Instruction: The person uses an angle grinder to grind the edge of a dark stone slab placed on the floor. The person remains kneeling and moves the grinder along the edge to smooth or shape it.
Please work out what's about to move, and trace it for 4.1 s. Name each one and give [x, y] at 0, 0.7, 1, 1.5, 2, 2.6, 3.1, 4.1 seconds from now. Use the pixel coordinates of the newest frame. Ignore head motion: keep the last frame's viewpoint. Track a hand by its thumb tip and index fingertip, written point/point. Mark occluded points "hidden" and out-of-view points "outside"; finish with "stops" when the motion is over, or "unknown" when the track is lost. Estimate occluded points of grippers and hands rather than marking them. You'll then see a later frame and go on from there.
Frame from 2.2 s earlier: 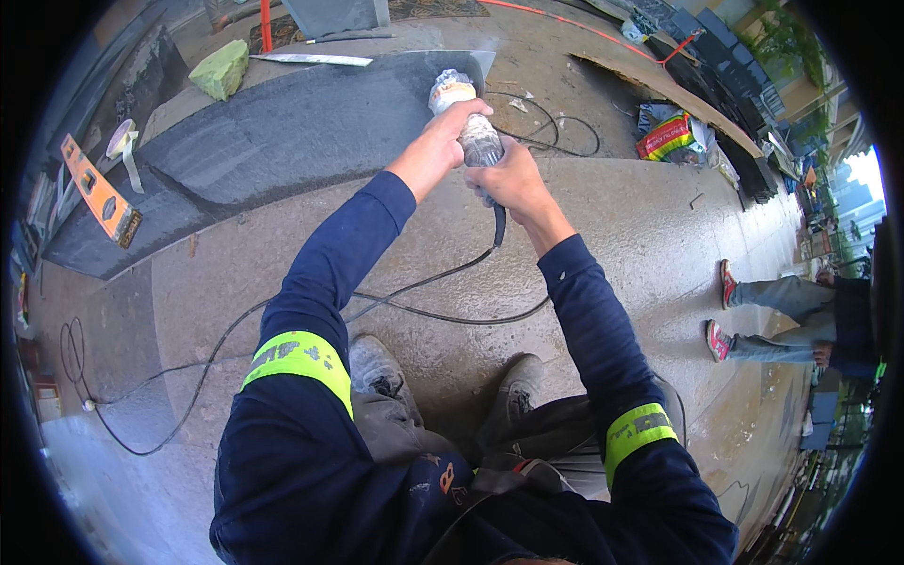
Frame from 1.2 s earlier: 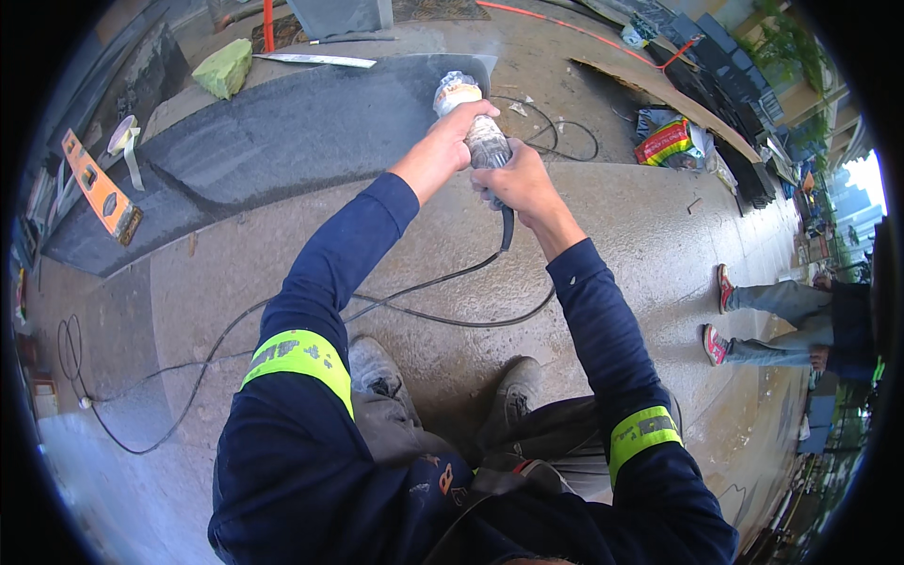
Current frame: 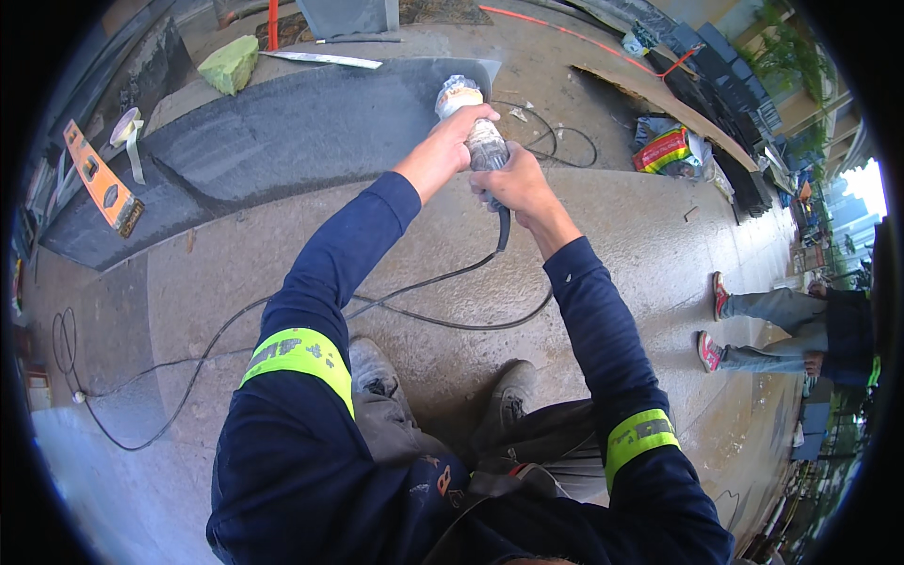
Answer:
white corded angle grinder: [477, 131] [475, 132] [474, 131] [479, 133] [474, 131] [487, 134] [519, 195] [527, 218]
left hand: [497, 113]/[487, 110] [493, 114]/[485, 113] [494, 113]/[485, 113] [498, 113]/[489, 111] [494, 113]/[485, 111] [510, 118]/[498, 113] [539, 195]/[529, 187] [477, 69]/[466, 59]
right hand: [472, 178]/[484, 161] [469, 179]/[482, 159] [469, 179]/[482, 160] [476, 183]/[487, 162] [471, 180]/[482, 160] [482, 191]/[494, 167] [497, 248]/[512, 230] [505, 243]/[516, 238]

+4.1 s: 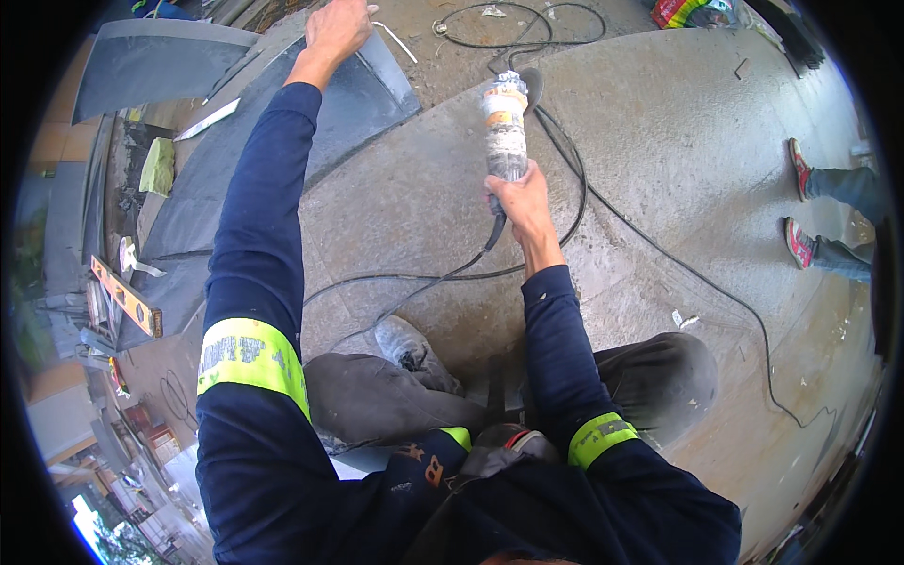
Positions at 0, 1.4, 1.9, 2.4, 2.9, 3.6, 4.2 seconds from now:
white corded angle grinder: [506, 140] [455, 166] [429, 169] [432, 162] [459, 138] [456, 132] [453, 134]
left hand: [370, 10]/[353, 8] [442, 172]/[457, 173] [442, 159]/[442, 160] [444, 151]/[443, 152] [471, 137]/[471, 140] [472, 139]/[475, 142] [471, 148]/[472, 149]
right hand: [487, 180]/[503, 167] [444, 213]/[462, 195] [438, 221]/[461, 193] [441, 210]/[463, 181] [457, 184]/[476, 164] [446, 157]/[455, 150] [443, 168]/[448, 157]

